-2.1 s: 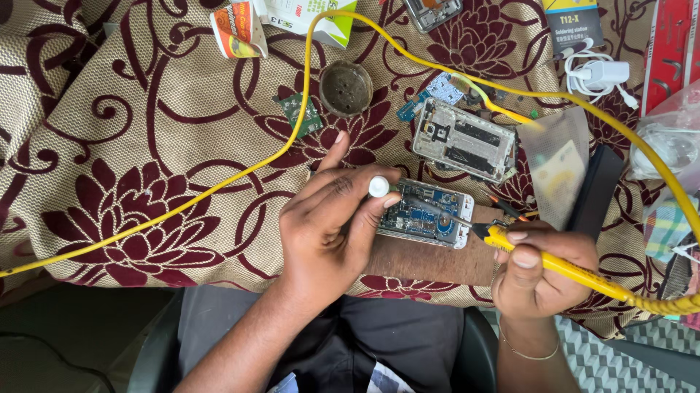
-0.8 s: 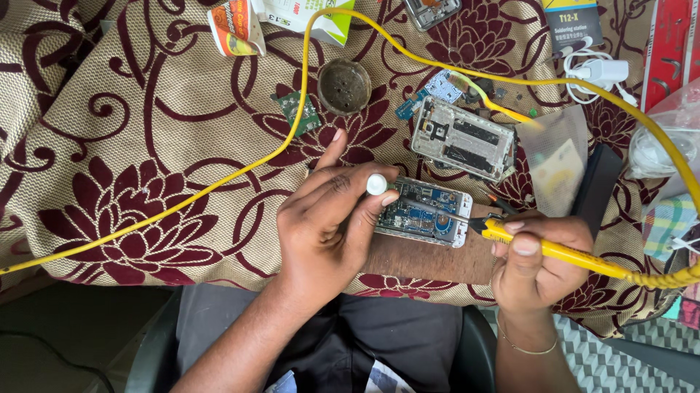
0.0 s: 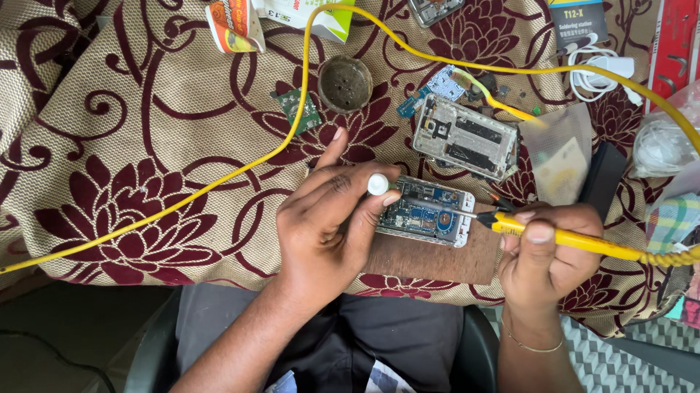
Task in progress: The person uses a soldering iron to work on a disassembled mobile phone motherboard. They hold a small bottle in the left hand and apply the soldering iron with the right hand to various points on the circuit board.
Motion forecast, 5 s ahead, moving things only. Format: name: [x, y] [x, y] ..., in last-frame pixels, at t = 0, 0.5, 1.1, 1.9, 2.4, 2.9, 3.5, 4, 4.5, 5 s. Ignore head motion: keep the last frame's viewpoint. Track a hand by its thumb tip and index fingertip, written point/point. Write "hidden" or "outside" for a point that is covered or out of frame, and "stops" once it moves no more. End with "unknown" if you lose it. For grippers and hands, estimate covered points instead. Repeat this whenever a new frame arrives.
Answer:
yellow soldering iron: [545, 234] [553, 234] [551, 236] [549, 240] [541, 245] [544, 233] [546, 200] [561, 201] [540, 152] [502, 98]
green screwdriver with white cap: [383, 187] [384, 187] [382, 187] [382, 187] [381, 186] [381, 185] [381, 181] [384, 180] [378, 168] [382, 158]
left hand: [388, 192]/[392, 177] [388, 192]/[392, 177] [388, 192]/[391, 180] [387, 190]/[391, 178] [385, 189]/[388, 174] [387, 188]/[390, 177] [385, 186]/[387, 172] [386, 186]/[385, 170] [387, 171]/[384, 156] [390, 164]/[386, 144]
right hand: [542, 231]/[537, 225] [553, 231]/[550, 226] [548, 236]/[544, 229] [548, 242]/[544, 232] [536, 245]/[535, 234] [547, 231]/[542, 227] [541, 183]/[540, 195] [563, 185]/[553, 198] [541, 135]/[535, 155] [490, 87]/[497, 94]

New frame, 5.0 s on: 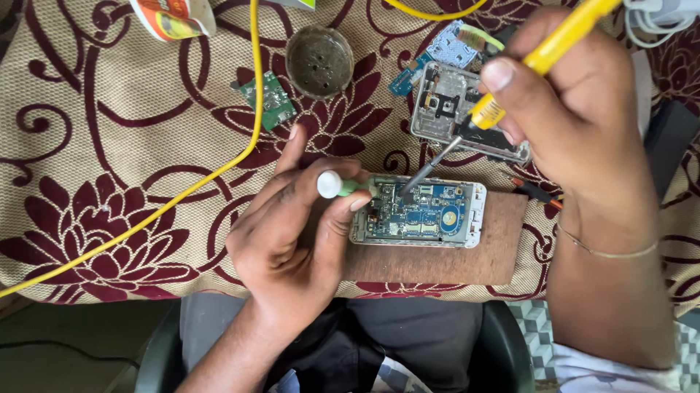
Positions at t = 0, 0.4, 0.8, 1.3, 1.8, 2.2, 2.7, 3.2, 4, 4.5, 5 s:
yellow soldering iron: [516, 83] [535, 123] [540, 101] [518, 229] [517, 90] [536, 96] [543, 94] [536, 92] [544, 188] [547, 269] [557, 260]
green screwdriver with white cap: [346, 187] [356, 176] [362, 171] [365, 171] [363, 170] [369, 172] [370, 177] [366, 181] [365, 242] [357, 254] [366, 264]
left hand: [357, 192]/[350, 168] [370, 179]/[352, 152] [374, 172]/[363, 154] [378, 177]/[367, 156] [375, 177]/[357, 145] [380, 178]/[364, 144] [382, 182]/[367, 158] [376, 188]/[360, 159] [371, 242]/[364, 223] [362, 256]/[361, 237] [378, 266]/[381, 246]
right hand: [499, 71]/[512, 76] [501, 120]/[519, 119] [530, 77]/[533, 88] [487, 215]/[495, 211] [514, 84]/[514, 84] [538, 76]/[541, 92] [536, 76]/[538, 79] [524, 80]/[524, 97] [517, 181]/[524, 178] [517, 262]/[519, 260] [525, 256]/[524, 252]

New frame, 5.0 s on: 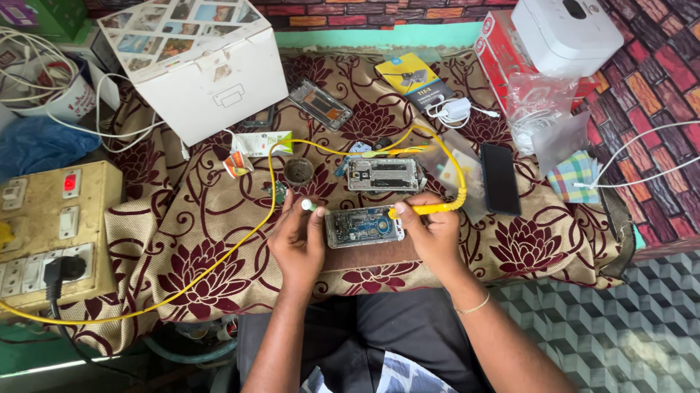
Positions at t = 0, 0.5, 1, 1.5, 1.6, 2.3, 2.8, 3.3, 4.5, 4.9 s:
yellow soldering iron: [416, 210] [424, 208] [424, 215] [385, 214] [387, 215] [429, 208] [421, 203] [421, 208] [419, 209] [423, 203]
green screwdriver with white cap: [313, 207] [317, 201] [313, 205] [314, 203] [315, 203] [316, 201] [318, 200] stops
left hand: [319, 209]/[316, 198] [320, 200]/[318, 191] [328, 206]/[319, 192] [366, 201]/[357, 186] [365, 202]/[357, 187] [321, 205]/[310, 191] [321, 201]/[318, 190] [324, 199]/[320, 188] stops
right hand: [398, 210]/[401, 212] [409, 207]/[410, 209] [406, 213]/[408, 215] [369, 219]/[367, 223] [371, 219]/[368, 222] [405, 209]/[404, 208] [404, 205]/[405, 203] [403, 211]/[403, 206] [404, 204]/[404, 199] [409, 205]/[411, 201]

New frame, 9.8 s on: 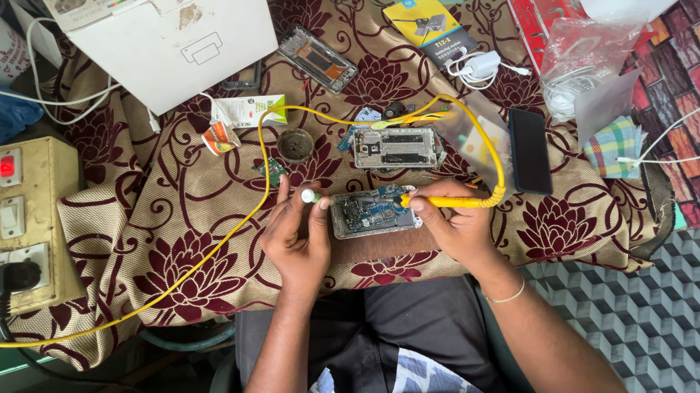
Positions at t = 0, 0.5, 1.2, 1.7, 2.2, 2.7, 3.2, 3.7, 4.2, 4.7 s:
yellow soldering iron: [431, 201] [430, 203] [439, 198] [438, 200] [439, 199] [443, 196] [445, 195] stops
right hand: [413, 203]/[416, 198] [413, 205]/[415, 199] [424, 200]/[423, 195] [423, 200]/[423, 197] [423, 199]/[424, 196] [426, 197]/[426, 195] [432, 193]/[431, 194] [441, 188]/[440, 194] stops

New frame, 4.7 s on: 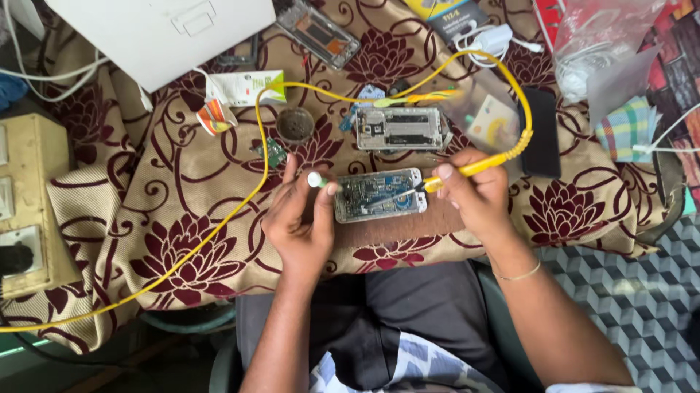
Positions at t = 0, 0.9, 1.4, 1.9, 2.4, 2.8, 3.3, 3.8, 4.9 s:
green screwdriver with white cap: [323, 182] [329, 190] [333, 193] [333, 195] [340, 197] stops
left hand: [327, 184]/[326, 175] [337, 191]/[331, 179] [342, 193]/[334, 181] [342, 194]/[335, 183] [350, 198]/[343, 186] stops

